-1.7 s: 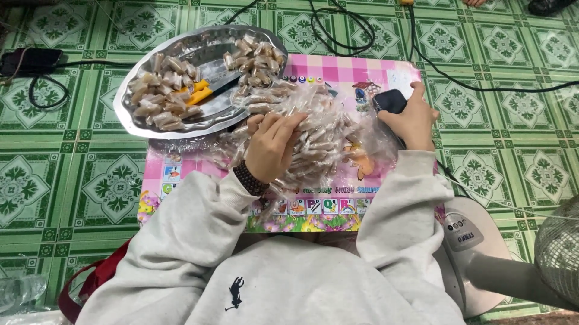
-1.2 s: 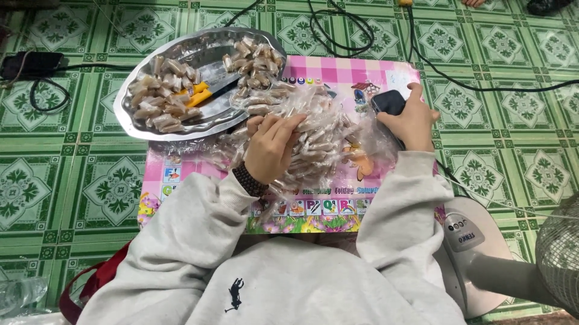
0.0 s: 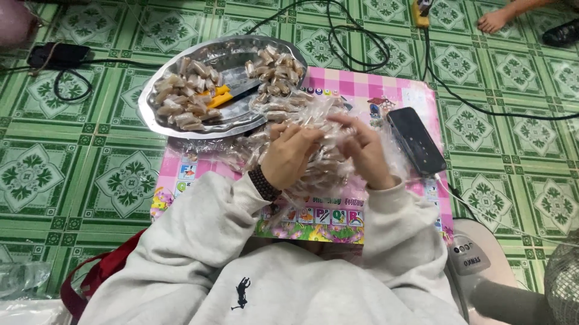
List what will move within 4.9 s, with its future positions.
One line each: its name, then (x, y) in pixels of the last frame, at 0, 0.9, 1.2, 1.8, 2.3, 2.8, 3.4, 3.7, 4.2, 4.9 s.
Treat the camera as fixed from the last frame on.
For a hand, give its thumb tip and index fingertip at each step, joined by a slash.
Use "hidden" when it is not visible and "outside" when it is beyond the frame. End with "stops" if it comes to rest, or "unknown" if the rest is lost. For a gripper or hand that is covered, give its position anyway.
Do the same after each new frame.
small brown candy in clear twisted wrapper: (327, 134) (323, 134) (328, 142) (331, 145) (329, 143) (333, 147) (337, 146) (327, 147) (330, 143) (322, 123)
left hand: (320, 141)/(324, 131) (319, 137)/(317, 130) (325, 159)/(313, 153) (325, 150)/(323, 143) (322, 147)/(322, 136) (322, 148)/(323, 146) (329, 156)/(337, 142) (318, 142)/(317, 155) (322, 144)/(324, 133) (315, 134)/(316, 121)
right hand: (343, 136)/(330, 115) (330, 129)/(317, 135) (341, 127)/(337, 157) (346, 125)/(345, 164) (340, 129)/(337, 160) (343, 127)/(341, 161) (349, 127)/(340, 153) (335, 140)/(336, 157) (343, 123)/(338, 155) (326, 126)/(326, 118)

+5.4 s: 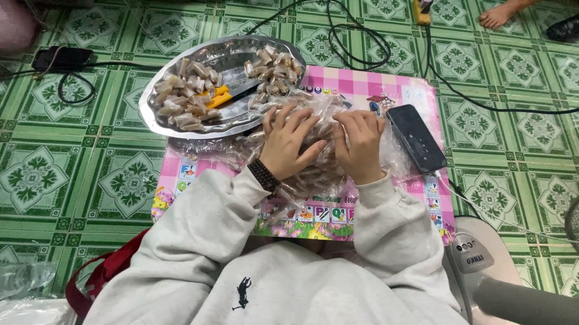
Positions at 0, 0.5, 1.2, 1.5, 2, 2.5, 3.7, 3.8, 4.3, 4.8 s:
small brown candy in clear twisted wrapper: hidden (327, 130) (322, 142) (331, 139) (322, 131) (328, 136) hidden hidden hidden hidden
clear plastic candy wrapper: hidden hidden hidden hidden hidden hidden (354, 117) (345, 118) (309, 142) (312, 149)
left hand: (327, 143)/(318, 119) (313, 139)/(319, 128) (314, 141)/(314, 144) (320, 145)/(323, 137) (314, 134)/(315, 125) (316, 137)/(323, 124) (305, 124)/(302, 111) (308, 133)/(301, 106) (288, 152)/(291, 132) (216, 169)/(204, 132)
right hand: (334, 122)/(330, 117) (343, 128)/(328, 125) (328, 139)/(319, 138) (345, 126)/(340, 149) (333, 125)/(321, 127) (339, 122)/(333, 147) (378, 104)/(371, 118) (373, 110)/(365, 119) (326, 144)/(326, 142) (311, 154)/(320, 151)

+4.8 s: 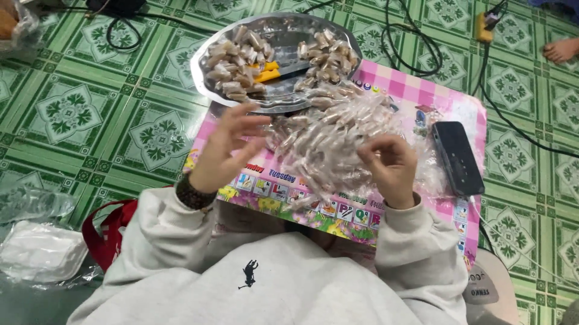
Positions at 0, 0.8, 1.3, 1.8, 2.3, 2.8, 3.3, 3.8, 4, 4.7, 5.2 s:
clear plastic candy wrapper: (356, 144) (359, 144) (350, 141) (358, 134) (384, 129) (378, 134) (379, 131) (373, 139) (376, 132) (373, 127) (368, 131)
small brown candy piece: hidden hidden hidden hidden (380, 132) (376, 137) (376, 130) (372, 141) (373, 132) (368, 126) (365, 133)
left hand: (262, 142)/(258, 103) (246, 139)/(244, 118) (235, 130)/(237, 123) (263, 80)/(258, 76) (373, 130)/(382, 128) (369, 162)/(377, 137) (368, 154)/(379, 128) (360, 149)/(373, 151) (359, 143)/(371, 141) (355, 124)/(362, 120) (356, 135)/(365, 136)
right hand: (354, 149)/(364, 147) (363, 149)/(374, 146) (359, 153)/(349, 153) (361, 142)/(363, 132) (368, 137)/(416, 106) (384, 135)/(406, 105) (377, 147)/(422, 105) (382, 135)/(374, 117) (392, 132)/(388, 110) (360, 149)/(389, 105) (372, 140)/(383, 114)

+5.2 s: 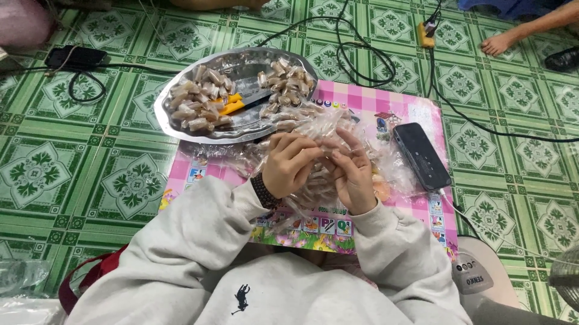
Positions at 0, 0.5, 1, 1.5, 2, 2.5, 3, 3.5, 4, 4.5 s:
clear plastic candy wrapper: (329, 147) (329, 147) (330, 145) (333, 146) (336, 153) (329, 148) (324, 142) (323, 137) (336, 145) (330, 154)
small brown candy piece: (327, 149) (329, 148) (330, 146) (333, 147) (336, 153) (329, 149) (323, 142) (321, 135) (336, 145) (330, 154)
left hand: (317, 153)/(325, 152) (323, 149)/(326, 143) (320, 140)/(324, 136) (324, 148)/(327, 141) (332, 164)/(339, 155) (313, 152)/(328, 147) (310, 145)/(319, 139) (313, 146)/(321, 128) (319, 156)/(334, 139) (320, 161)/(314, 152)
right hand: (336, 154)/(342, 128) (337, 154)/(336, 133) (341, 150)/(332, 131) (352, 148)/(349, 135) (343, 152)/(336, 138) (329, 166)/(328, 133) (321, 170)/(331, 134) (329, 168)/(339, 138) (336, 154)/(338, 146) (343, 148)/(338, 159)

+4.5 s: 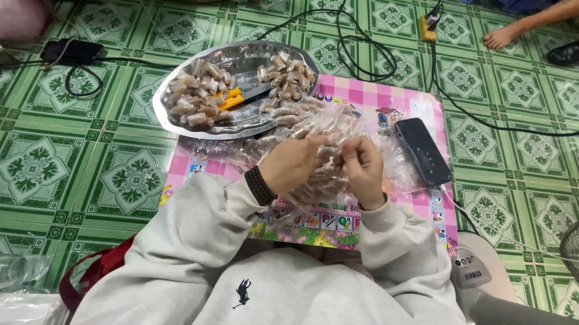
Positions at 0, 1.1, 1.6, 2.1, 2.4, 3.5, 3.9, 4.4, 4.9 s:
left hand: (324, 156)/(318, 147) (323, 154)/(317, 151) (323, 153)/(313, 155) (321, 156)/(316, 156) (324, 158)/(319, 149) (289, 107)/(288, 85) (198, 181)/(193, 165) (209, 182)/(203, 174) (212, 186)/(206, 171)
right hand: (347, 143)/(342, 154) (343, 138)/(337, 158) (335, 146)/(330, 144) (337, 143)/(332, 157) (342, 145)/(335, 153) (355, 149)/(344, 164) (374, 168)/(362, 158) (447, 178)/(427, 160) (382, 193)/(376, 185)

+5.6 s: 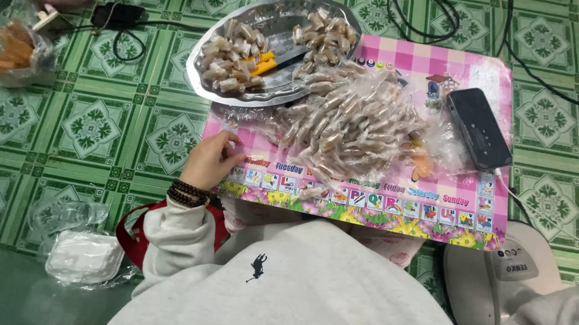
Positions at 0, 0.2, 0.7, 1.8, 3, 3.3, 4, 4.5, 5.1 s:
clear plastic candy wrapper: hidden hidden hidden (392, 95) (387, 104) (381, 99) (377, 119) (383, 115) (374, 115)
small brown candy piece: hidden hidden hidden (265, 64) (382, 105) (375, 97) (375, 122) (382, 117) (374, 117)
left hand: (241, 158)/(236, 145) (246, 158)/(240, 150) (312, 114)/(302, 95) (276, 63)/(269, 61) (372, 114)/(382, 101) (363, 115)/(367, 91) (356, 131)/(371, 126) (379, 147)/(382, 116) (365, 108)/(373, 103)
right hand: (443, 164)/(435, 155) (438, 157)/(430, 146) (413, 150)/(409, 141) (390, 117)/(418, 83) (398, 124)/(436, 71) (382, 127)/(423, 69) (385, 122)/(367, 105) (397, 110)/(370, 106) (388, 125)/(366, 100)

